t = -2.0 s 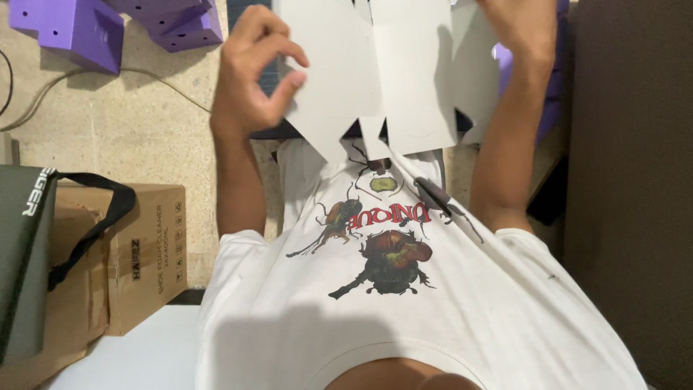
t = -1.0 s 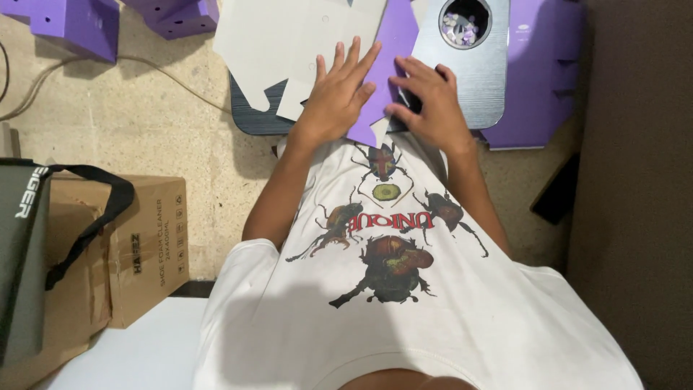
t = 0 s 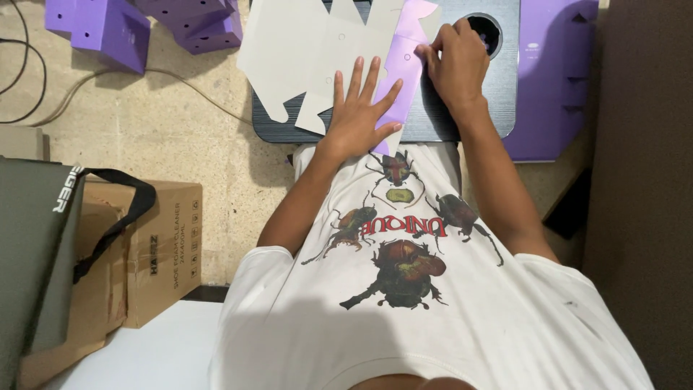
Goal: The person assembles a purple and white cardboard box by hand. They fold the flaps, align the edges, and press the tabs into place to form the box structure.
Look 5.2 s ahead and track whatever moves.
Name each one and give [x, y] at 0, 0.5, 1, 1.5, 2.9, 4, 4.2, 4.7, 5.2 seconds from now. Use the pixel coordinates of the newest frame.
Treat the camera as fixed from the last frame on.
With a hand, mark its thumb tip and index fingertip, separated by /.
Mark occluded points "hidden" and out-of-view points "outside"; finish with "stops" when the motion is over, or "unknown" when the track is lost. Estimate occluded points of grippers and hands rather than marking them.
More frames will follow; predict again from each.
purple and white cardboard box blank: [334, 60] [338, 54] [340, 57] [365, 54] [376, 37] [369, 34] [359, 23] [355, 24] [365, 21]
left hand: [401, 124]/[402, 79] [398, 119]/[396, 75] [404, 125]/[377, 65] [405, 130]/[426, 114] [378, 125]/[387, 87] [353, 136]/[377, 85] [358, 135]/[376, 89] [353, 134]/[370, 87] [366, 131]/[377, 85]
right hand: [418, 46]/[439, 53] [415, 58]/[436, 66] [405, 125]/[415, 128] [456, 109]/[469, 80] [431, 124]/[434, 117] [379, 140]/[378, 102] [378, 114]/[383, 77] [370, 108]/[386, 63] [370, 180]/[368, 136]

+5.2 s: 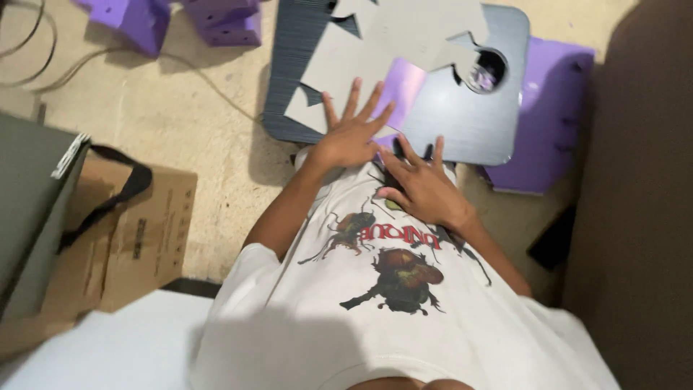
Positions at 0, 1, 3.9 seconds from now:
purple and white cardboard box blank: [392, 46] [411, 62] [340, 79]
left hand: [376, 147]/[392, 105] [369, 123]/[382, 123] [391, 62]/[394, 69]
right hand: [376, 194]/[379, 153] [399, 140]/[417, 96] [364, 186]/[360, 130]

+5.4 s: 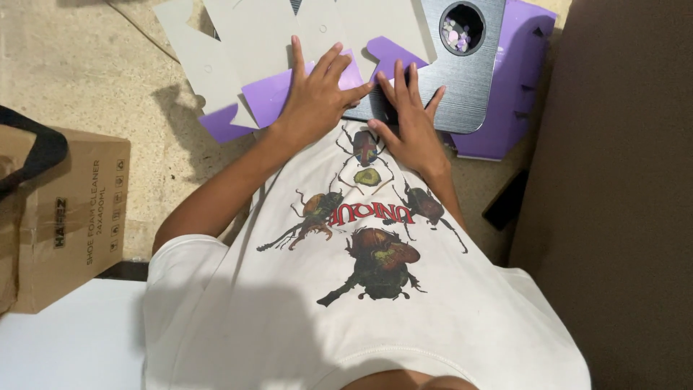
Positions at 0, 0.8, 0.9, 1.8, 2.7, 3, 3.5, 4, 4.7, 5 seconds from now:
purple and white cardboard box blank: [303, 43] [300, 41] [300, 34] [364, 34] [348, 18] [341, 4] [340, 3] [337, 3] [373, 24] [380, 21]
left hand: [350, 98]/[375, 82] [366, 99]/[371, 86] [369, 103]/[363, 85] [376, 96]/[375, 59] [388, 105]/[370, 51] [377, 107]/[365, 53] [376, 111]/[366, 53] [361, 116]/[359, 60] [376, 93]/[367, 45] [382, 99]/[382, 50]
right hand: [367, 120]/[384, 68] [399, 97]/[441, 50] [389, 106]/[433, 53] [365, 152]/[372, 102] [379, 134]/[386, 95] [396, 120]/[385, 89] [431, 78]/[425, 42] [415, 118]/[400, 77] [401, 129]/[382, 94] [399, 108]/[390, 94]

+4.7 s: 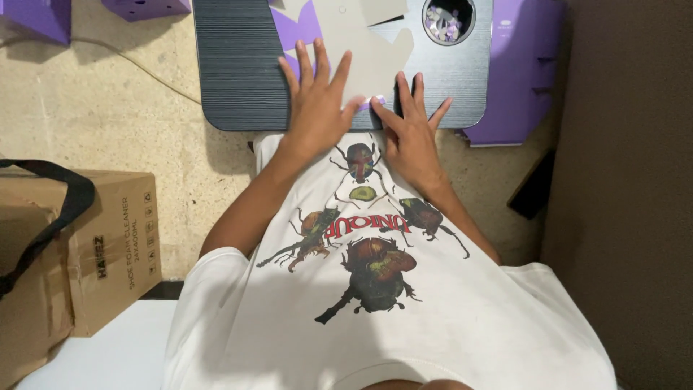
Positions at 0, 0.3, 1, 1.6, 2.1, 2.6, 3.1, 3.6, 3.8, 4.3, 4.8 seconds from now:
purple and white cardboard box blank: [349, 30] [354, 27] [350, 29] [346, 27] [343, 28] [366, 53] [360, 61] [360, 58] [359, 58] [354, 56] [346, 65]
left hand: [363, 98]/[347, 52] [371, 103]/[362, 55] [358, 110]/[369, 63] [356, 109]/[365, 62] [353, 112]/[361, 71] [320, 144]/[346, 114] [293, 143]/[327, 128] [367, 147]/[369, 86] [365, 135]/[368, 82] [362, 132]/[357, 102] [353, 120]/[351, 95]
right hand: [394, 130]/[367, 100] [386, 112]/[375, 98] [363, 140]/[373, 94] [354, 108]/[381, 53] [340, 78]/[372, 21] [368, 149]/[379, 93] [339, 162]/[338, 92] [355, 153]/[365, 77] [353, 138]/[373, 66] [393, 113]/[421, 58] [375, 160]/[387, 107]

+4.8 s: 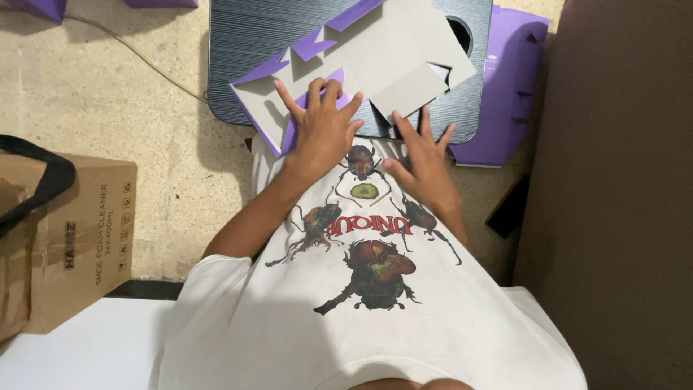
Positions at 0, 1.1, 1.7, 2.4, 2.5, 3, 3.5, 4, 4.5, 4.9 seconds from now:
purple and white cardboard box blank: [357, 70] [349, 75] [338, 76] [302, 87] [301, 86] [299, 85] [293, 79] [295, 81] [295, 77] [301, 70]
left hand: [356, 124]/[357, 100] [360, 109]/[366, 95] [359, 106]/[354, 95] [367, 114]/[377, 90] [370, 116]/[374, 93] [371, 117]/[370, 81] [379, 117]/[365, 80] [379, 117]/[368, 79] [378, 115]/[366, 69] [362, 89]/[382, 80]
right hand: [378, 162]/[392, 114] [364, 132]/[376, 86] [385, 122]/[409, 77] [392, 166]/[403, 109] [394, 171]/[399, 117] [392, 107]/[414, 70] [395, 109]/[396, 83] [415, 121]/[397, 83] [405, 107]/[406, 82] [408, 122]/[400, 109]

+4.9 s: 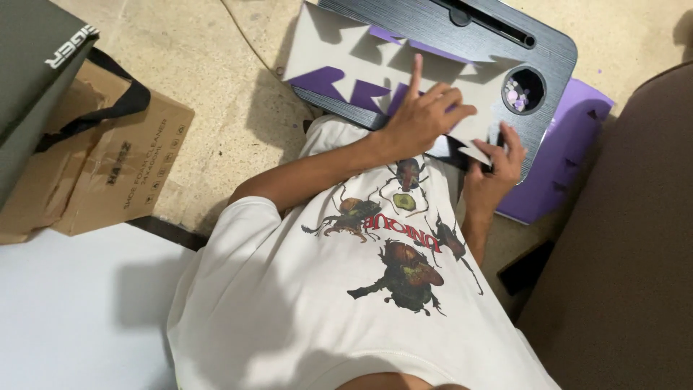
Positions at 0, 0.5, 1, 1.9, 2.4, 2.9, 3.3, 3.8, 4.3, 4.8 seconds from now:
purple and white cardboard box blank: [398, 78] [430, 71] [432, 67] [437, 61] [427, 62] [423, 64] [425, 73] [423, 75] [425, 75] [415, 74]
left hand: [450, 111]/[473, 109] [464, 146]/[471, 121] [473, 136]/[497, 91] [486, 138]/[506, 89] [489, 131]/[503, 83] [493, 130]/[505, 78] [496, 129]/[507, 76] [495, 125]/[504, 75] [496, 125]/[506, 74] [510, 103]/[497, 78]
right hand: [478, 155]/[477, 140] [471, 171]/[491, 143] [494, 140]/[495, 145] [529, 94]/[524, 86] [537, 112]/[518, 81] [531, 108]/[522, 74] [529, 118]/[531, 98] [514, 131]/[508, 117] [517, 122]/[538, 99] [509, 112]/[499, 113]

